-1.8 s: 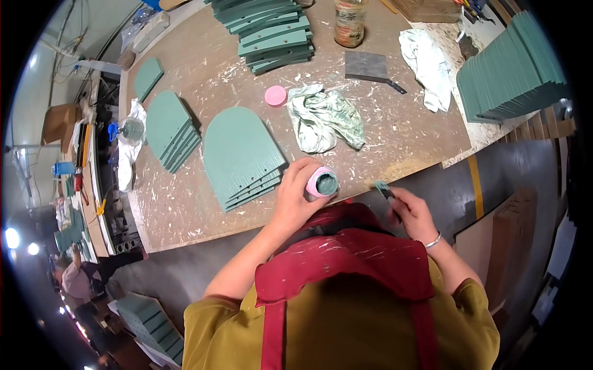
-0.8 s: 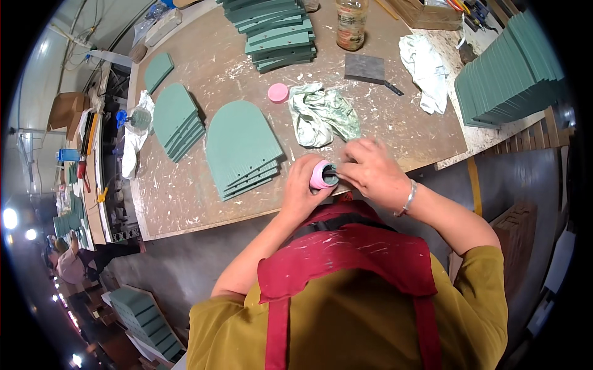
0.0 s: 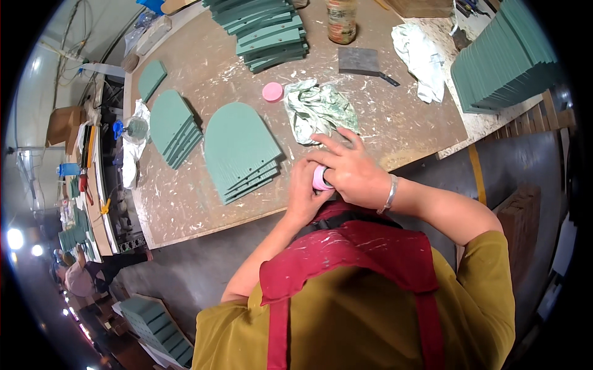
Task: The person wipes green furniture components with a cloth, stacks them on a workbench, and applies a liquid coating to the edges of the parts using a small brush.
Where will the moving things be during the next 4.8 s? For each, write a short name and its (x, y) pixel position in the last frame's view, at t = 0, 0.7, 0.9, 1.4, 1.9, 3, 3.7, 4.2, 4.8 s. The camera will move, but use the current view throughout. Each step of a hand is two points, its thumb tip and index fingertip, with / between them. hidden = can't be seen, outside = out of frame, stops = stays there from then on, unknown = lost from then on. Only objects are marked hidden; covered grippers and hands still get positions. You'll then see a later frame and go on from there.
small pink jar of green paste: (321, 178) (320, 172) (321, 171) (307, 175) (260, 193) (205, 191) (211, 193) stops
thin metal scraper blade: (335, 166) (336, 165) (328, 167) (332, 159) (284, 195) (247, 210) (244, 201) (243, 199) (240, 199)
left hand: (332, 186)/(322, 159) (333, 183)/(316, 157) (333, 183)/(317, 155) (317, 187)/(301, 159) (269, 210)/(259, 177) (203, 202)/(212, 180) (206, 200)/(215, 185) stops
right hand: (333, 177)/(331, 179) (352, 163)/(360, 167) (341, 170)/(345, 170) (356, 151)/(351, 153) (295, 206)/(299, 208) (250, 215)/(253, 205) (242, 208)/(242, 208) stops

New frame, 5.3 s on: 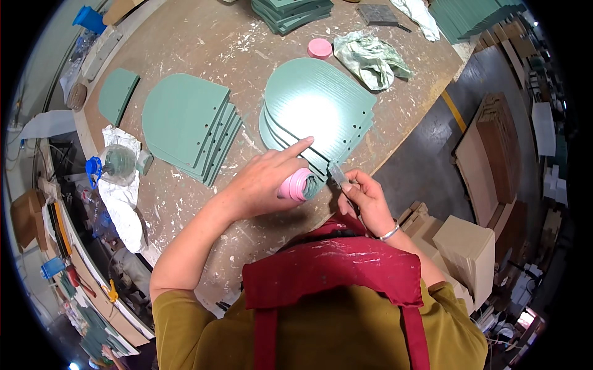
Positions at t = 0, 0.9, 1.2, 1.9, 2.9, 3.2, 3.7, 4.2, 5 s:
small pink jar of green paste: (298, 185) (291, 198) (291, 201) (293, 204) (291, 215) (293, 212) (238, 208) (172, 195) (178, 194)
thin metal scraper blade: (339, 176) (332, 185) (335, 195) (329, 196) (327, 203) (330, 203) (330, 200) (208, 172) (215, 170)
left hand: (294, 199)/(304, 171) (284, 208)/(296, 184) (282, 211)/(292, 186) (280, 217)/(292, 191) (283, 224)/(290, 201) (285, 222)/(290, 200) (242, 232)/(247, 187) (173, 207)/(173, 181) (178, 206)/(181, 182)
right hand: (344, 183)/(341, 186) (337, 194)/(333, 197) (341, 202)/(339, 205) (335, 202)/(335, 208) (335, 207)/(334, 212) (337, 206)/(337, 213) (336, 205)/(335, 210) (218, 173)/(225, 184) (222, 168)/(231, 178)

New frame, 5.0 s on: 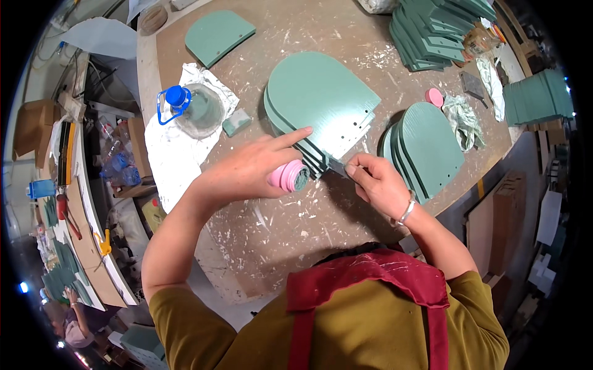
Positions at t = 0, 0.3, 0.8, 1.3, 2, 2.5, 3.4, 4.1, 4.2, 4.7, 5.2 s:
small pink jar of green paste: (290, 176) (289, 176) (289, 176) (290, 175) (290, 176) (291, 176) (291, 177) (283, 194) (283, 196) (291, 203) (285, 193)
thin metal scraper blade: (337, 166) (336, 175) (330, 171) (330, 175) (331, 186) (342, 191) (334, 186) (329, 178) (330, 179) (333, 183) (322, 182)
left hand: (285, 188)/(298, 165) (284, 189)/(293, 167) (284, 189)/(292, 166) (282, 188)/(291, 165) (281, 189)/(290, 167) (283, 188)/(292, 167) (283, 188)/(292, 167) (270, 204)/(280, 185) (270, 207)/(281, 187) (276, 211)/(290, 192) (274, 201)/(283, 181)
right hand: (349, 168)/(351, 180) (346, 176)/(348, 188) (342, 174)/(343, 186) (341, 179)/(344, 191) (342, 188)/(344, 200) (339, 204)/(347, 199) (335, 197)/(338, 191) (337, 188)/(331, 204) (340, 188)/(334, 204) (354, 186)/(348, 193) (332, 188)/(328, 198)

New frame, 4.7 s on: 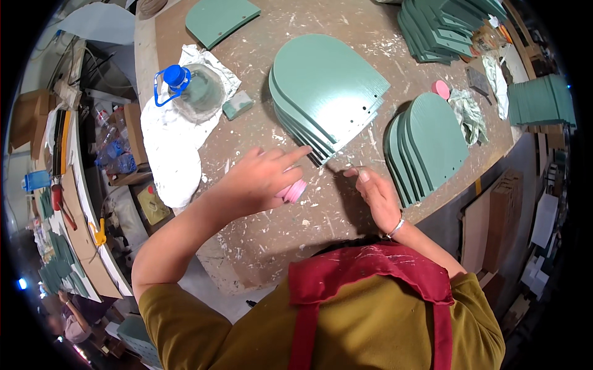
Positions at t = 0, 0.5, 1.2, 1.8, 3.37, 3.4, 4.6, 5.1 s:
small pink jar of green paste: (293, 191) (287, 179) (289, 177) (289, 177) (290, 181) (290, 182) (288, 186) (293, 191)
thin metal scraper blade: (337, 170) (326, 169) (331, 167) (336, 158) (331, 172) (331, 171) (336, 182) (332, 180)
left hand: (277, 199)/(293, 179) (275, 188)/(285, 167) (278, 186)/(285, 166) (276, 185)/(284, 168) (277, 189)/(287, 169) (277, 191)/(287, 171) (275, 196)/(288, 174) (278, 196)/(291, 180)
right hand: (359, 174)/(352, 181) (336, 176)/(332, 186) (340, 171)/(339, 185) (337, 171)/(336, 181) (335, 180)/(339, 173) (336, 180)/(340, 173) (340, 191)/(345, 184) (335, 188)/(339, 182)

